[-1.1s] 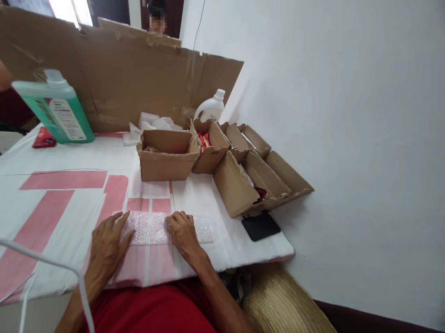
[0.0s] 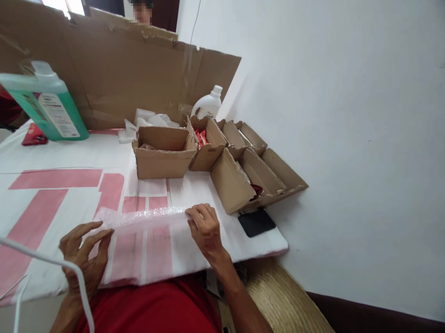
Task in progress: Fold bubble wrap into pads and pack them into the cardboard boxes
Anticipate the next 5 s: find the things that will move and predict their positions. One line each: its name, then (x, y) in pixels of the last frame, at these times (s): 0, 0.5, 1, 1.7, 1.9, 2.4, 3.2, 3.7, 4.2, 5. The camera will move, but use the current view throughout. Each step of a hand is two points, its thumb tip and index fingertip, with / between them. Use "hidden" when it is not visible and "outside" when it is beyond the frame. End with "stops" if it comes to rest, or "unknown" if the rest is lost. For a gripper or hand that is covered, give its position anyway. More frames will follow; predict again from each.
clear bubble wrap sheet: (143, 220) (147, 235) (149, 249) (149, 237) (148, 243) (153, 250) (152, 232) (150, 231) (148, 232) (146, 231)
left hand: (109, 232)/(108, 233) (111, 254)/(114, 251) (103, 286)/(104, 292) (140, 263)/(135, 234) (148, 268)/(133, 233) (98, 279)/(118, 260) (106, 243)/(104, 242) (108, 239)/(103, 232) (138, 262)/(143, 242) (138, 262)/(144, 242)
right hand: (190, 213)/(186, 215) (198, 242)/(188, 239) (193, 263)/(192, 264) (135, 261)/(146, 225) (186, 238)/(196, 214) (208, 265)/(196, 241) (206, 234)/(205, 241) (201, 226)/(205, 237) (205, 223)/(206, 233) (177, 254)/(196, 224)

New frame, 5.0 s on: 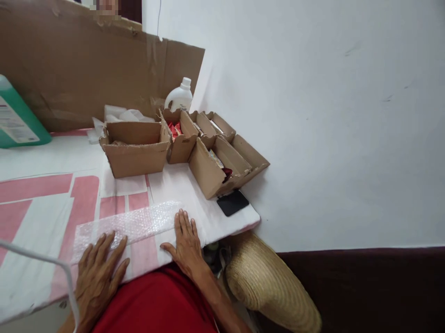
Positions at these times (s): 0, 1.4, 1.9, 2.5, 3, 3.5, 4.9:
clear bubble wrap sheet: (128, 228) (154, 215) (158, 214) (156, 213) (156, 214) (160, 216) (174, 208)
left hand: (123, 259)/(126, 238) (144, 224)/(139, 231) (153, 226)/(149, 233) (144, 228)/(148, 227) (146, 232)/(149, 231) (136, 226)/(123, 223) (170, 235)/(177, 219)
right hand: (162, 245)/(178, 213) (130, 264)/(127, 245) (132, 263)/(130, 247) (160, 231)/(156, 218) (161, 233)/(154, 227) (152, 240)/(154, 228) (179, 197)/(185, 197)

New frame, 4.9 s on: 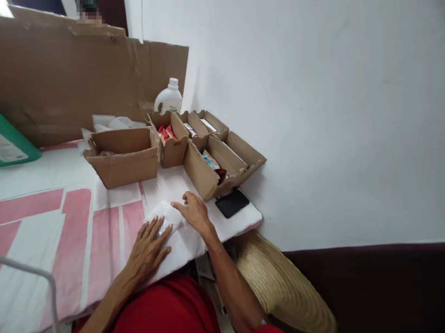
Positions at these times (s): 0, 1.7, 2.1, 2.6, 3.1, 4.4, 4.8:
clear bubble wrap sheet: (164, 218) (137, 161) outside stops
open cardboard box with brown and red items: (124, 158) (124, 158) (127, 158) (110, 167) (63, 174) hidden outside
left hand: (166, 245)/(172, 227) (124, 221)/(122, 208) (108, 168)/(96, 160) (97, 184)/(84, 175) (57, 200)/(29, 196) unknown
right hand: (173, 203)/(179, 203) (104, 144)/(113, 152) (149, 164)/(149, 157) (140, 174)/(145, 159) (92, 168)/(89, 160) (150, 153)/(148, 143) (157, 139)/(155, 140)

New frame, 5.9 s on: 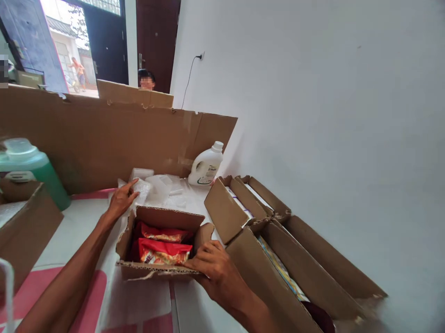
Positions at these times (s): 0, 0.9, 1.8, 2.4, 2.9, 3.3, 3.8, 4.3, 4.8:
open cardboard box with red snack packets: (163, 246) (164, 247) (160, 257) stops
clear bubble wrap sheet: hidden (125, 197) outside outside hidden outside outside outside outside
left hand: (139, 192)/(137, 184) (128, 186)/(124, 181) outside outside unknown
right hand: (187, 270)/(181, 267) (188, 270)/(187, 273) outside/(157, 299) outside unknown

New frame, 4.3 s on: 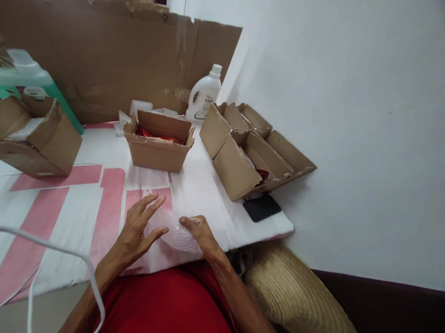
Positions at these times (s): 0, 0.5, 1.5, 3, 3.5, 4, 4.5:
clear bubble wrap sheet: (174, 231) (171, 225) (161, 230) (163, 226) stops
left hand: (165, 227)/(163, 202) (153, 234)/(164, 229) (153, 229)/(148, 204) (129, 236)/(125, 232) (138, 251)/(140, 237) (139, 255)/(144, 242) (134, 254)/(136, 244)
right hand: (179, 217)/(193, 231) (192, 197)/(197, 214) (153, 225)/(163, 199) (206, 226)/(203, 231) (204, 225)/(203, 227) (193, 241)/(190, 227) (160, 250)/(159, 250)

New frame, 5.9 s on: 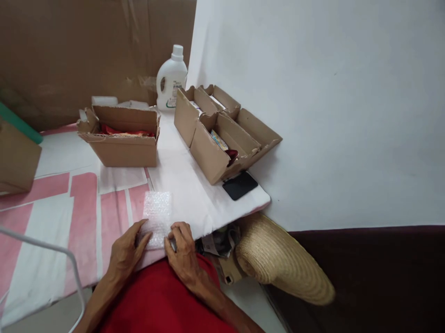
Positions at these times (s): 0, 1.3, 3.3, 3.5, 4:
open cardboard box with red snack packets: (123, 138) (123, 138) (123, 138) (123, 138) (136, 143)
clear bubble wrap sheet: (157, 218) (164, 214) (120, 132) stops
left hand: (149, 234)/(146, 222) (160, 231)/(167, 214) (115, 198)/(118, 186) (93, 170)/(80, 159) (105, 169)/(106, 158)
right hand: (171, 238)/(167, 242) (175, 215)/(175, 207) (128, 124)/(135, 124) (159, 107)/(164, 112) (158, 144)/(159, 140)

